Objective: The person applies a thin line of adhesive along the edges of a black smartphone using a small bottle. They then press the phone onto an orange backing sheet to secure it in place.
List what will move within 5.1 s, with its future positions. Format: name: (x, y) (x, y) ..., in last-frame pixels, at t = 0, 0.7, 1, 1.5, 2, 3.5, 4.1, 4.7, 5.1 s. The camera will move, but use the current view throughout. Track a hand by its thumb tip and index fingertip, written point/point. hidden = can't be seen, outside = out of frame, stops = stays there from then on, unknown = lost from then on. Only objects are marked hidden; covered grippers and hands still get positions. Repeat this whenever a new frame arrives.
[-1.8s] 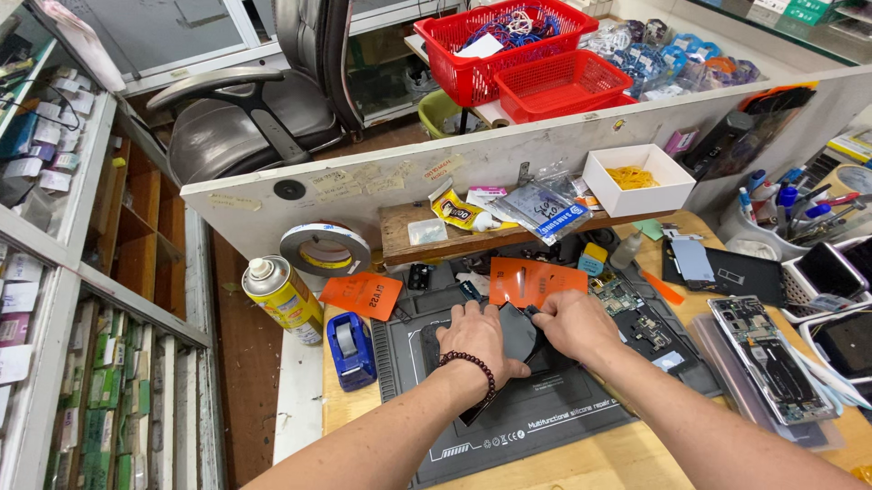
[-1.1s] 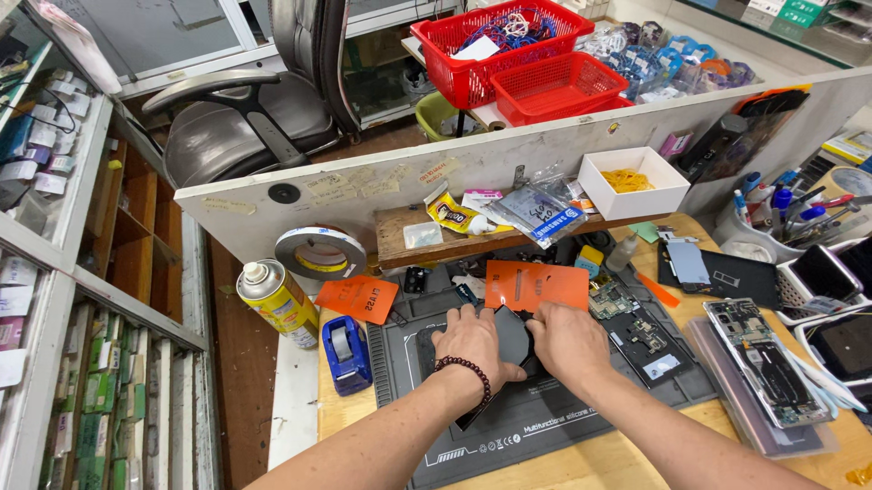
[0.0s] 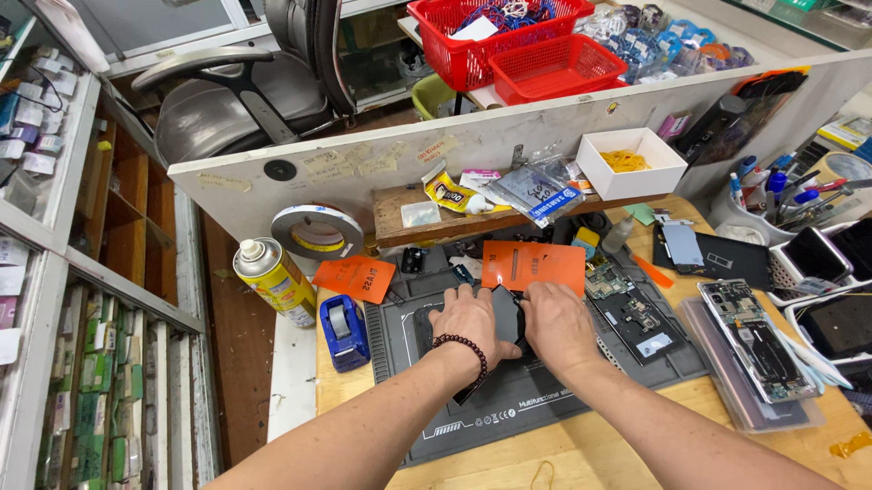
right hand: (523, 302)/(531, 300) (526, 299)/(534, 299) (525, 303)/(535, 299) (530, 299)/(539, 303) (540, 287)/(547, 288) (521, 293)/(530, 299) stops

